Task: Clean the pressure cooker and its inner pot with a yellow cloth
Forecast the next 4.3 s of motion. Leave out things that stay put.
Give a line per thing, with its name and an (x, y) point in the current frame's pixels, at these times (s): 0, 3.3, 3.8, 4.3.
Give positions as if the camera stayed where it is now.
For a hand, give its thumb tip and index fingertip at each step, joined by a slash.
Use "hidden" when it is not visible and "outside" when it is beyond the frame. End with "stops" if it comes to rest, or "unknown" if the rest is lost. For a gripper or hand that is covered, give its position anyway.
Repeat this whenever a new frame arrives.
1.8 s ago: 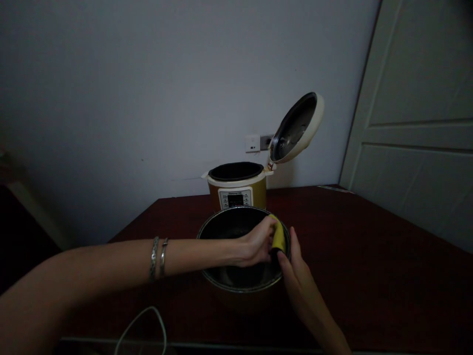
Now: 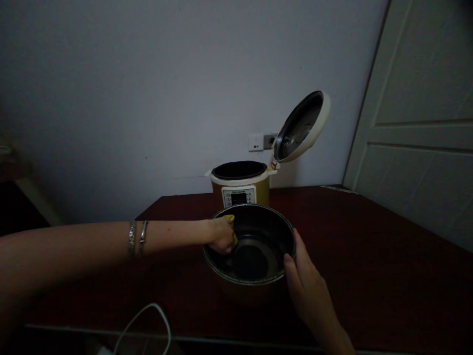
left hand: (232, 249)/(221, 248) (265, 276)/(258, 295) unknown

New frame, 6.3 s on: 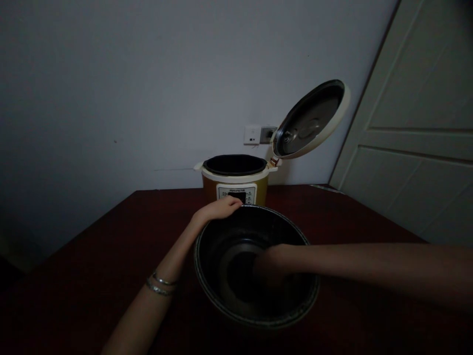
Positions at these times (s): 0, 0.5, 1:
yellow cloth with black trim: hidden (237, 303) (268, 231)
right hand: (271, 304)/(275, 297) (227, 291)/(214, 290) (278, 246)/(274, 238)

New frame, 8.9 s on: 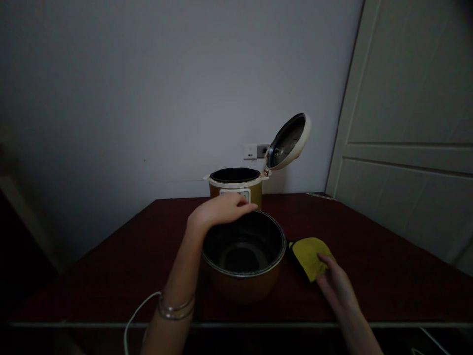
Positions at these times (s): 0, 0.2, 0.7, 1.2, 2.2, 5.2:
gold inner pot with black interior: (244, 255) (244, 253) (243, 252) (238, 252) (255, 228) hidden
yellow cloth with black trim: (310, 257) (307, 260) (306, 261) (304, 256) (233, 234) (299, 188)
left hand: (262, 214)/(254, 224) (285, 262)/(263, 258) (261, 287)/(237, 278) (238, 253)/(218, 263) (198, 223)/(200, 228) unknown
right hand: (315, 254)/(315, 248) (313, 256)/(313, 251) (311, 257)/(310, 253) (311, 251)/(309, 248) (208, 277)/(199, 242) (297, 199)/(285, 179)

